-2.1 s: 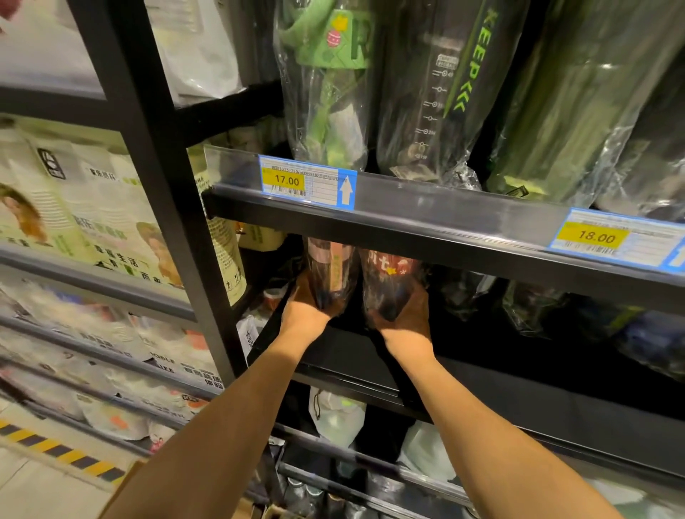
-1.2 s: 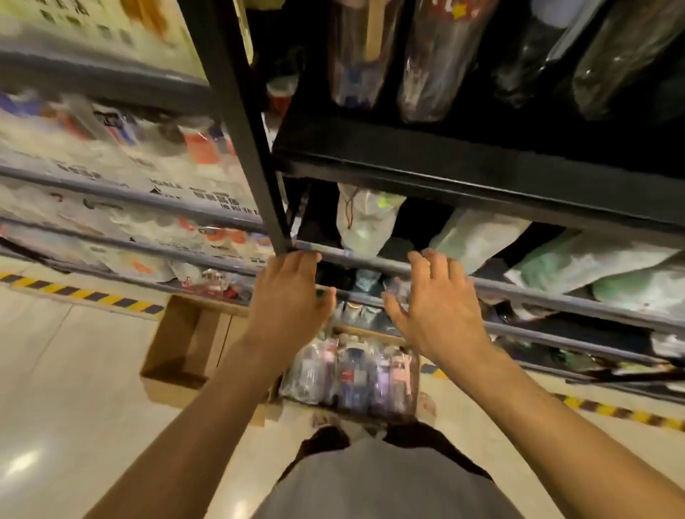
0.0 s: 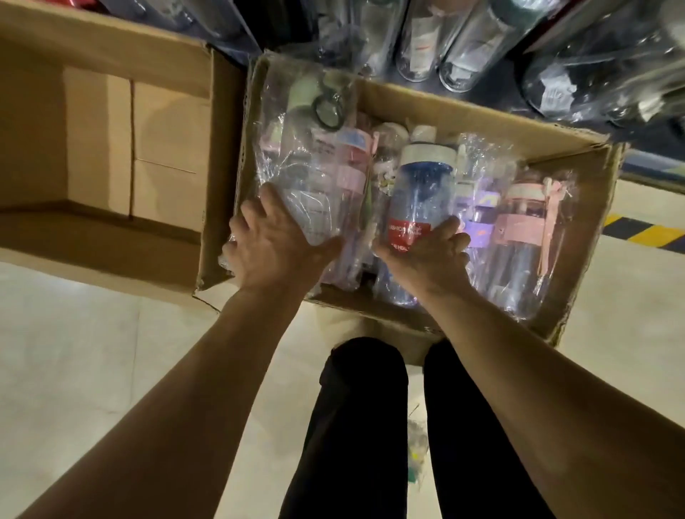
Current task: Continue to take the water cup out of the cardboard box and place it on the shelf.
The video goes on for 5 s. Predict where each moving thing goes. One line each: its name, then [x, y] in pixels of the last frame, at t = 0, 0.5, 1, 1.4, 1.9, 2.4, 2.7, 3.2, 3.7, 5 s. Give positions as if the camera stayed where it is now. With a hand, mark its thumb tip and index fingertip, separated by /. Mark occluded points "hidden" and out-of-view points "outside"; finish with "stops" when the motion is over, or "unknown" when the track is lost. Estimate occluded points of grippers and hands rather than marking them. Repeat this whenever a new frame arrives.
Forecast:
clear bottle with pale green lid and ring: [300, 171] [303, 174] [176, 65] hidden hidden hidden hidden hidden hidden hidden
left hand: [346, 238]/[270, 185] [333, 231]/[270, 185] [329, 304]/[229, 204] unknown
right hand: [371, 237]/[448, 218] [387, 243]/[444, 222] [488, 324]/[578, 221] unknown

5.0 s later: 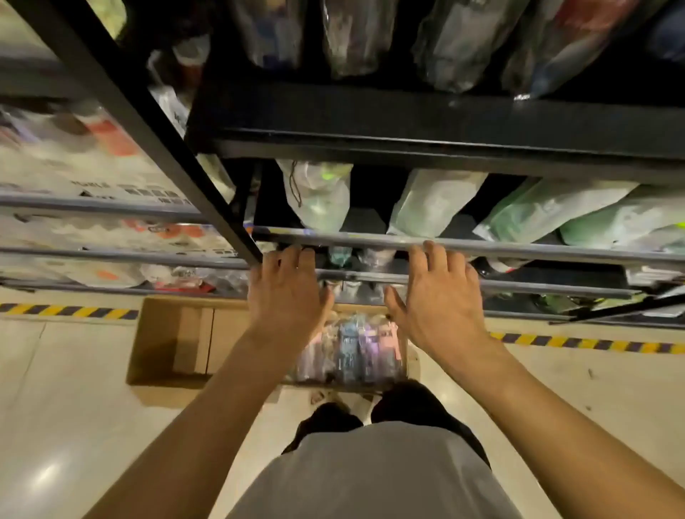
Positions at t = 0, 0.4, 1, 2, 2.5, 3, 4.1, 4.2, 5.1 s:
pink bottle with blue lid button: [312, 353] [312, 353] [312, 353] [320, 353] [329, 356] [299, 317] outside outside outside
peach bottle with cream lid band: [387, 348] [387, 348] [387, 348] [383, 358] [378, 359] [401, 324] outside outside outside
left hand: [327, 283]/[307, 250] [307, 360]/[294, 343] [325, 364]/[300, 349] [330, 366]/[306, 353] [340, 371]/[314, 352] [321, 348]/[278, 309] outside/[630, 68] outside outside/[643, 90]
right hand: [383, 285]/[414, 250] [346, 364]/[362, 343] [366, 366]/[390, 355] [372, 361]/[395, 362] [365, 375]/[388, 359] [382, 368]/[416, 318] outside outside outside

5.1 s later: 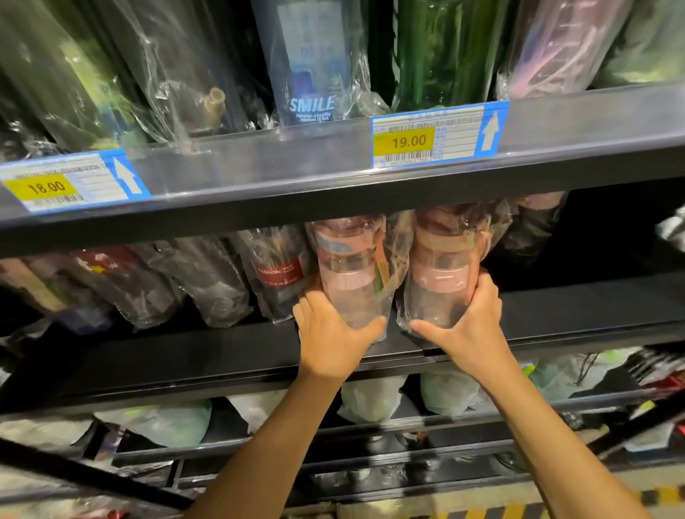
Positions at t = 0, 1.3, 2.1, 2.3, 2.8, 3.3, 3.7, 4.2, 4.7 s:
pink bottle with blue lid button: [351, 273] [353, 253] stops
peach bottle with cream lid band: [444, 270] [427, 244] stops
left hand: [382, 319]/[333, 307] [342, 331]/[319, 303] outside outside outside outside outside outside outside
right hand: [410, 328]/[460, 278] [401, 321]/[445, 296] outside outside outside outside outside outside outside

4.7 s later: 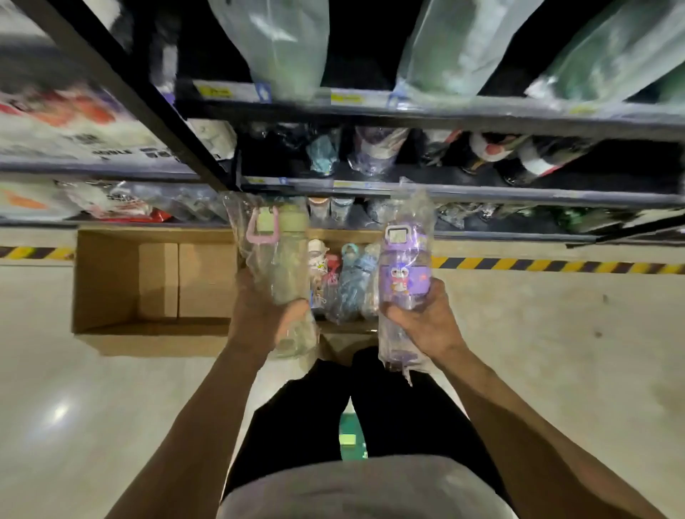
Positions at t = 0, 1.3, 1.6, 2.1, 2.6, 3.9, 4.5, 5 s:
green bottle with pink handle: [283, 276] hidden hidden hidden outside hidden hidden hidden

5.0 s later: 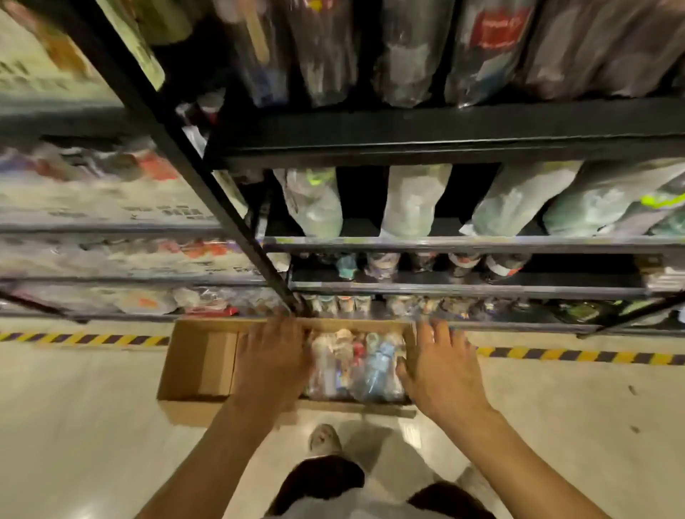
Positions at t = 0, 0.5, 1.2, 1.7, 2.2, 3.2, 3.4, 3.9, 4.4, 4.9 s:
clear bottle with white lid and loop: [324, 366] [324, 366] [320, 372] [312, 369] [287, 343] [195, 111] [205, 73] [216, 71] [227, 71] [219, 61]
light blue bottle: [376, 369] [376, 369] [375, 374] [382, 374] [363, 347] [324, 125] [327, 81] [306, 66] [299, 65] [296, 59]
left hand: [315, 344]/[295, 315] [312, 376]/[305, 365] [332, 375]/[310, 378] [323, 374]/[308, 374] [299, 355]/[287, 343] [230, 147]/[191, 115] [240, 101]/[197, 76] [252, 94]/[207, 77] [256, 89]/[201, 79] [242, 108]/[180, 73]
right hand: [395, 354]/[422, 316] [351, 380]/[370, 368] [361, 375]/[366, 381] [369, 378]/[385, 379] [351, 366]/[350, 346] [291, 169]/[327, 114] [294, 119]/[335, 64] [285, 106]/[316, 63] [278, 101]/[309, 72] [285, 92]/[342, 41]

